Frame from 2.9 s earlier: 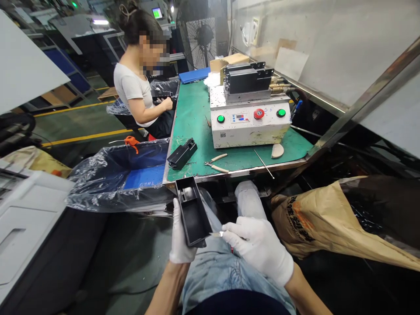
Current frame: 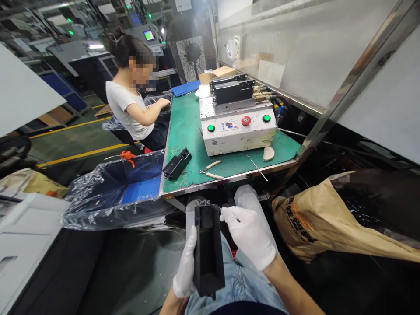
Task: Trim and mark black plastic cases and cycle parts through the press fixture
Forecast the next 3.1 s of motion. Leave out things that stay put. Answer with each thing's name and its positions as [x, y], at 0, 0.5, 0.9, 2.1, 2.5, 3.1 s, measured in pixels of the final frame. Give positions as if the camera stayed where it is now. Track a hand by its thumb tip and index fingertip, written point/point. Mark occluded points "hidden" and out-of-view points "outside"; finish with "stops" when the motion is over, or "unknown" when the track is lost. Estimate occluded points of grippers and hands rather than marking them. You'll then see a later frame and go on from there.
black plastic case: [208, 249] [209, 252] [207, 254] [205, 232] [197, 216] [192, 202]
trimming knife: [223, 214] [216, 206] [214, 209] [211, 252] [225, 241] [222, 244]
left hand: [197, 224]/[209, 219] [200, 223]/[213, 218] [198, 224]/[206, 217] [197, 211]/[210, 212] [185, 205]/[199, 204] [180, 193]/[188, 190]
right hand: [223, 209]/[222, 225] [214, 203]/[226, 221] [210, 206]/[225, 224] [206, 247]/[221, 261] [226, 234]/[228, 256] [222, 243]/[215, 258]

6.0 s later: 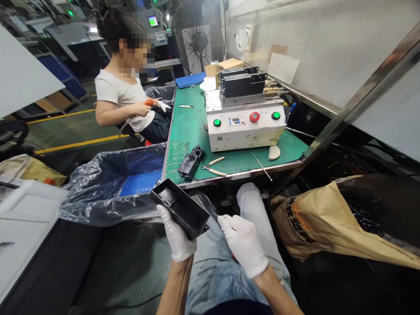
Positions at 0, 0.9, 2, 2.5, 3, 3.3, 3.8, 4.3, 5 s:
black plastic case: [180, 208] [197, 216] [214, 232] [213, 230] [214, 231] [213, 230] [210, 222] [212, 238] [215, 241]
trimming knife: [219, 219] [220, 240] [218, 211] [216, 211] [217, 210] [217, 210] [222, 213] [220, 199] [217, 199]
left hand: [160, 205]/[175, 193] [189, 198]/[205, 202] [203, 212]/[210, 206] [202, 213]/[211, 208] [205, 212]/[212, 209] [206, 213]/[211, 208] [211, 219]/[203, 207] [199, 211]/[203, 202] [202, 210]/[209, 203]
right hand: [221, 218]/[222, 233] [220, 236]/[229, 244] [220, 211]/[214, 221] [217, 210]/[212, 220] [218, 209]/[214, 221] [219, 209]/[214, 220] [224, 207]/[215, 216] [220, 196]/[227, 214] [217, 196]/[226, 209]

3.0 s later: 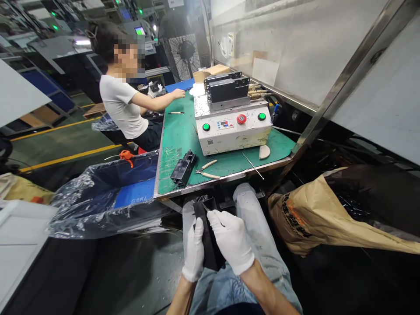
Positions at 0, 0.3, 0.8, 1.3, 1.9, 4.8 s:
black plastic case: [208, 234] [207, 234] [204, 226] [207, 242] [210, 244] [191, 213]
trimming knife: [210, 214] [210, 214] [216, 216] [212, 202] [210, 202] [220, 237]
left hand: [199, 217]/[207, 212] [200, 218]/[205, 212] [205, 223]/[198, 211] [192, 217]/[198, 207] [196, 215]/[203, 207] [173, 209]/[186, 203]
right hand: [211, 212]/[208, 224] [212, 212]/[208, 224] [216, 210]/[209, 219] [212, 199]/[220, 216] [210, 199]/[219, 211] [219, 235]/[213, 249]

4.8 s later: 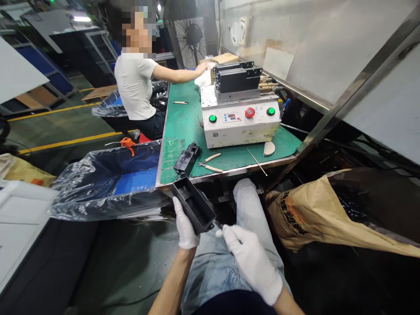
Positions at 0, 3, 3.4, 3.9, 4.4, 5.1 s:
black plastic case: [194, 205] [213, 218] [213, 235] [219, 239] stops
trimming knife: [222, 229] [240, 154] stops
blue marker pen: hidden [266, 135] [244, 182] [235, 184] [231, 191] [234, 200]
left hand: [176, 199]/[189, 194] [220, 232]/[218, 221] [220, 240]/[219, 228] [222, 251]/[221, 234] [223, 251]/[220, 234] [224, 242]/[221, 227]
right hand: [223, 227]/[215, 240] [254, 129]/[255, 142] [230, 175]/[232, 186] [221, 177]/[223, 188] [216, 184]/[220, 196] [219, 195]/[221, 204]

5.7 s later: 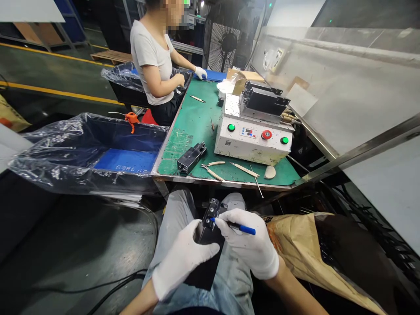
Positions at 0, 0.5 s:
black plastic case: [207, 243] [197, 211]
blue marker pen: [234, 226] [218, 277]
left hand: [219, 244]/[214, 227] [204, 205]/[197, 198]
right hand: [218, 218]/[219, 223] [209, 266]/[199, 261]

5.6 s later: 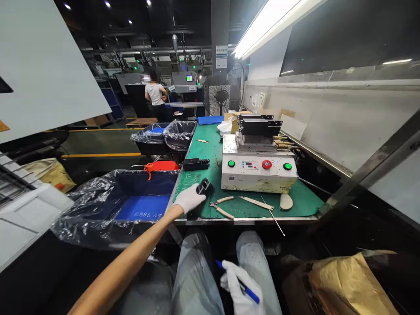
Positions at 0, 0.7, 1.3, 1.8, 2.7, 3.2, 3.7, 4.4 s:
black plastic case: [201, 190] [199, 224] [197, 220] [180, 232] [177, 270] [174, 289] [170, 313] outside
blue marker pen: [238, 282] [227, 307] outside outside [254, 259] [244, 244] [247, 236] [255, 253]
left hand: [207, 198]/[203, 191] [200, 216]/[197, 208] [189, 214]/[195, 211] [181, 216]/[196, 213] [189, 249]/[200, 247] unknown
right hand: [229, 270]/[221, 265] [222, 291]/[212, 277] [219, 298]/[209, 282] [210, 298]/[200, 286] [239, 247]/[232, 248] [234, 235]/[227, 241] [237, 228]/[229, 233] [239, 241]/[233, 250]

